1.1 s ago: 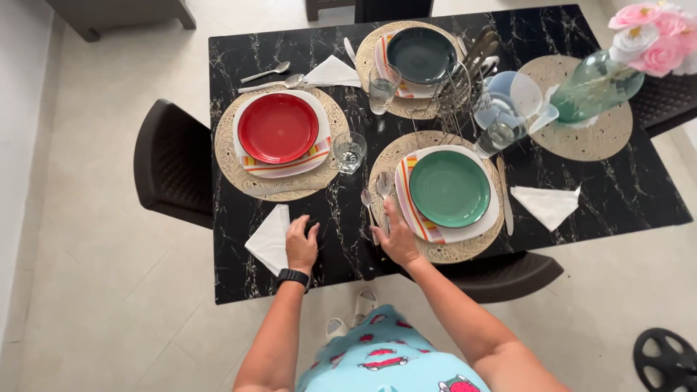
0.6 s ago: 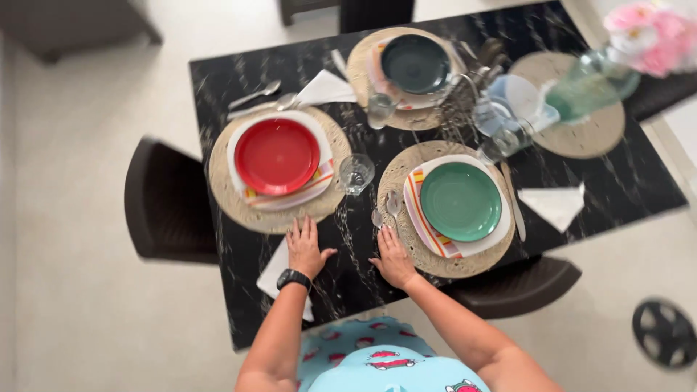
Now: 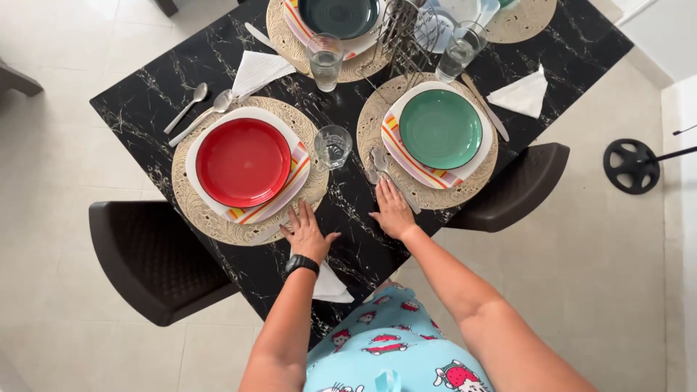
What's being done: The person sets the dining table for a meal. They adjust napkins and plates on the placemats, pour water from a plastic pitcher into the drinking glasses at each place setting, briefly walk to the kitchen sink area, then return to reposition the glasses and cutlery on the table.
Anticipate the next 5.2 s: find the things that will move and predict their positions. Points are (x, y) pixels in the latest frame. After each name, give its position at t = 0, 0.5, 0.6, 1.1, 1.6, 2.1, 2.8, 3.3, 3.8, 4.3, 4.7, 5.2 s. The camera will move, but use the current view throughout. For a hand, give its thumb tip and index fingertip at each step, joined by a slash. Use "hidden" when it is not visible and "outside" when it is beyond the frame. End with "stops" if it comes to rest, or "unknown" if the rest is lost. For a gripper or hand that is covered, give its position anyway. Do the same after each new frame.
left hand: (339, 234)/(304, 199) (341, 232)/(307, 199) (342, 235)/(310, 202) (345, 239)/(312, 202) (345, 239)/(311, 200) (343, 244)/(311, 201) (338, 213)/(307, 177) (334, 226)/(307, 188) (330, 260)/(321, 217) (331, 264)/(326, 222) (334, 257)/(324, 218) (332, 257)/(325, 219)
right hand: (370, 212)/(379, 180) (371, 215)/(379, 186) (372, 218)/(380, 190) (372, 217)/(376, 190) (373, 215)/(375, 190) (371, 219)/(376, 189) (363, 205)/(381, 168) (357, 216)/(373, 178) (353, 250)/(358, 207) (354, 252)/(355, 207) (351, 247)/(362, 202) (353, 248)/(360, 202)

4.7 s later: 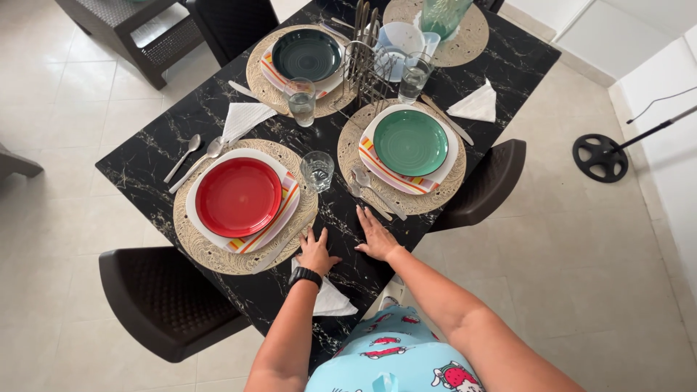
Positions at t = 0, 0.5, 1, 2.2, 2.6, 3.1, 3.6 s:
metal wire cutlery holder with utensils: (364, 65) (364, 65) (364, 65) (352, 61) (353, 61) (353, 54) (350, 53)
left hand: (340, 262)/(325, 226) (338, 262)/(326, 227) (344, 250)/(325, 216) (375, 111)/(353, 83) stops
right hand: (355, 249)/(360, 204) (357, 250)/(357, 205) (360, 225)/(376, 180) (365, 67)/(371, 68) (368, 65)/(371, 66) (361, 56)/(368, 54) (349, 51)/(358, 52)

